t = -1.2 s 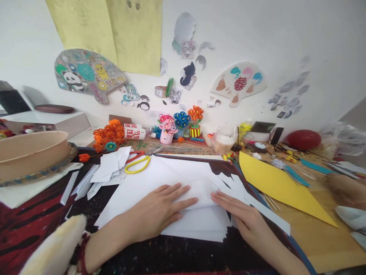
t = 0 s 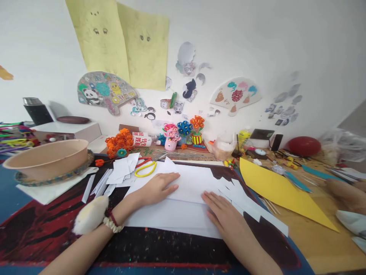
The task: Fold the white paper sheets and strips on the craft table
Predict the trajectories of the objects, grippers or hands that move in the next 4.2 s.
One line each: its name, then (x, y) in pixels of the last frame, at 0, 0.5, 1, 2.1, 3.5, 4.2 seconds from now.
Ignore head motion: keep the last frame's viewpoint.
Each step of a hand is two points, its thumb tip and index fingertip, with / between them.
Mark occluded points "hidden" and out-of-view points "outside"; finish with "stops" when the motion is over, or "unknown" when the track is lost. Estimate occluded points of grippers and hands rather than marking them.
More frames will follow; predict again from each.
folded white paper sheet: (188, 189) (195, 189) (200, 179) (180, 195) (183, 196) (187, 197)
left hand: (177, 187)/(180, 177) (180, 199)/(179, 185) (195, 201)/(188, 188) (180, 203)/(183, 196) (180, 195)/(183, 184) (178, 196)/(183, 186)
right hand: (208, 211)/(200, 196) (212, 189)/(224, 180) (202, 177)/(204, 172) (188, 198)/(185, 182) (194, 198)/(187, 185) (199, 193)/(195, 182)

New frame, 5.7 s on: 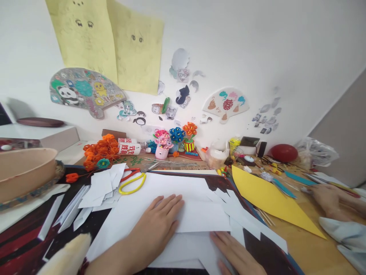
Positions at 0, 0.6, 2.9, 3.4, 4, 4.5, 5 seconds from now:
folded white paper sheet: (192, 217) (179, 225) (171, 223) (169, 223) (165, 222) (166, 228) (171, 245)
left hand: (175, 220)/(187, 205) (175, 234)/(182, 215) unknown
right hand: (220, 258)/(210, 238) outside/(189, 242) (194, 211)/(187, 200) (187, 220)/(174, 211) (189, 217)/(175, 209) (190, 213)/(182, 203) (225, 193)/(220, 183)

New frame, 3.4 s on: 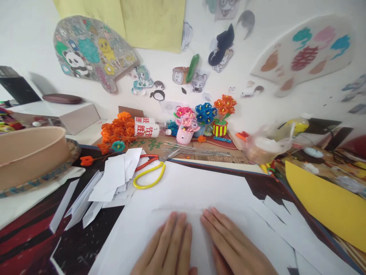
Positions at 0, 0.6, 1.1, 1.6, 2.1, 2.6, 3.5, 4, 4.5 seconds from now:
folded white paper sheet: (194, 241) (189, 241) (190, 243) outside outside (237, 274) (224, 228) stops
left hand: (189, 265)/(190, 227) (167, 238)/(171, 218) (168, 219)/(167, 218) outside/(157, 272) outside outside/(178, 262) (209, 249)/(226, 240) (202, 246)/(221, 238) (207, 250)/(218, 238)
right hand: (222, 242)/(201, 222) (226, 242)/(204, 224) (226, 230)/(212, 210) (311, 229)/(292, 202) outside/(247, 258) outside/(233, 211) (241, 216)/(222, 199) outside/(269, 266) outside/(267, 265)

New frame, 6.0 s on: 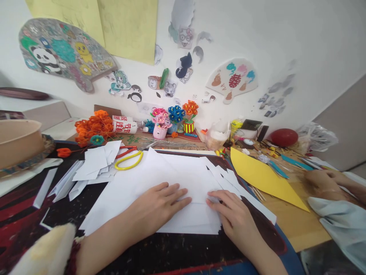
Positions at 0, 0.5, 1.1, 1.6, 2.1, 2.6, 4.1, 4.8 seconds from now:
folded white paper sheet: (182, 188) (182, 188) (182, 188) (182, 188) (182, 187) (176, 186) stops
left hand: (177, 211)/(192, 202) (173, 209)/(193, 202) (162, 205)/(192, 200) (162, 205)/(191, 199) (167, 200)/(185, 191) (158, 183)/(161, 168) (153, 201)/(161, 170) (151, 199)/(161, 169)
right hand: (220, 206)/(207, 206) (224, 212)/(203, 205) (228, 209)/(212, 206) (227, 211)/(206, 205) (226, 217)/(199, 201) (219, 216)/(192, 203) (162, 224)/(158, 199) (161, 223)/(158, 199)

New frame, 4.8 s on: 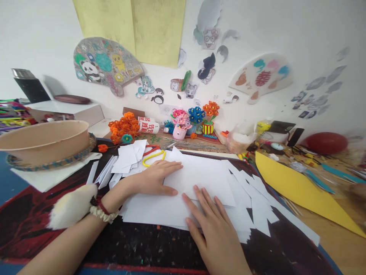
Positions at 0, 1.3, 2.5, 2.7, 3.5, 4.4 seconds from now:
folded white paper sheet: (198, 186) (196, 186) (198, 185) (198, 184) (203, 187) (207, 186)
left hand: (177, 195)/(184, 167) (160, 194)/(174, 169) (169, 191)/(179, 173) (169, 189)/(179, 172) (206, 208)/(215, 206) (216, 203)/(216, 174)
right hand: (187, 219)/(183, 195) (187, 220)/(182, 196) (177, 217)/(169, 196) (170, 219)/(164, 199) (234, 222)/(226, 204) (236, 220)/(227, 202)

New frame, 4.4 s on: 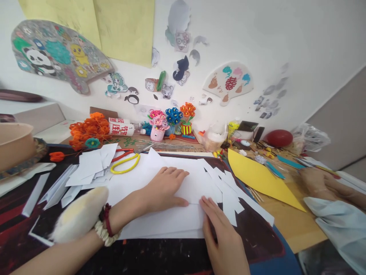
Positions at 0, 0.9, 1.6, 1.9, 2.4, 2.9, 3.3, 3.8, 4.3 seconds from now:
folded white paper sheet: (181, 189) (181, 187) (180, 187) (179, 188) (178, 188) (177, 188) (175, 189) (171, 190) (170, 190)
left hand: (189, 205)/(190, 176) (186, 195)/(187, 174) (187, 199)/(187, 175) (187, 200)/(187, 175) (186, 201)/(187, 175) (175, 203)/(184, 175) (162, 203)/(177, 173) (135, 200)/(158, 169) (147, 197)/(160, 176)
right hand: (207, 219)/(200, 202) (205, 224)/(197, 203) (216, 219)/(213, 199) (209, 221)/(207, 198) (199, 223)/(187, 202) (198, 223)/(182, 202) (194, 218)/(176, 201) (195, 219)/(176, 202) (192, 219)/(176, 203)

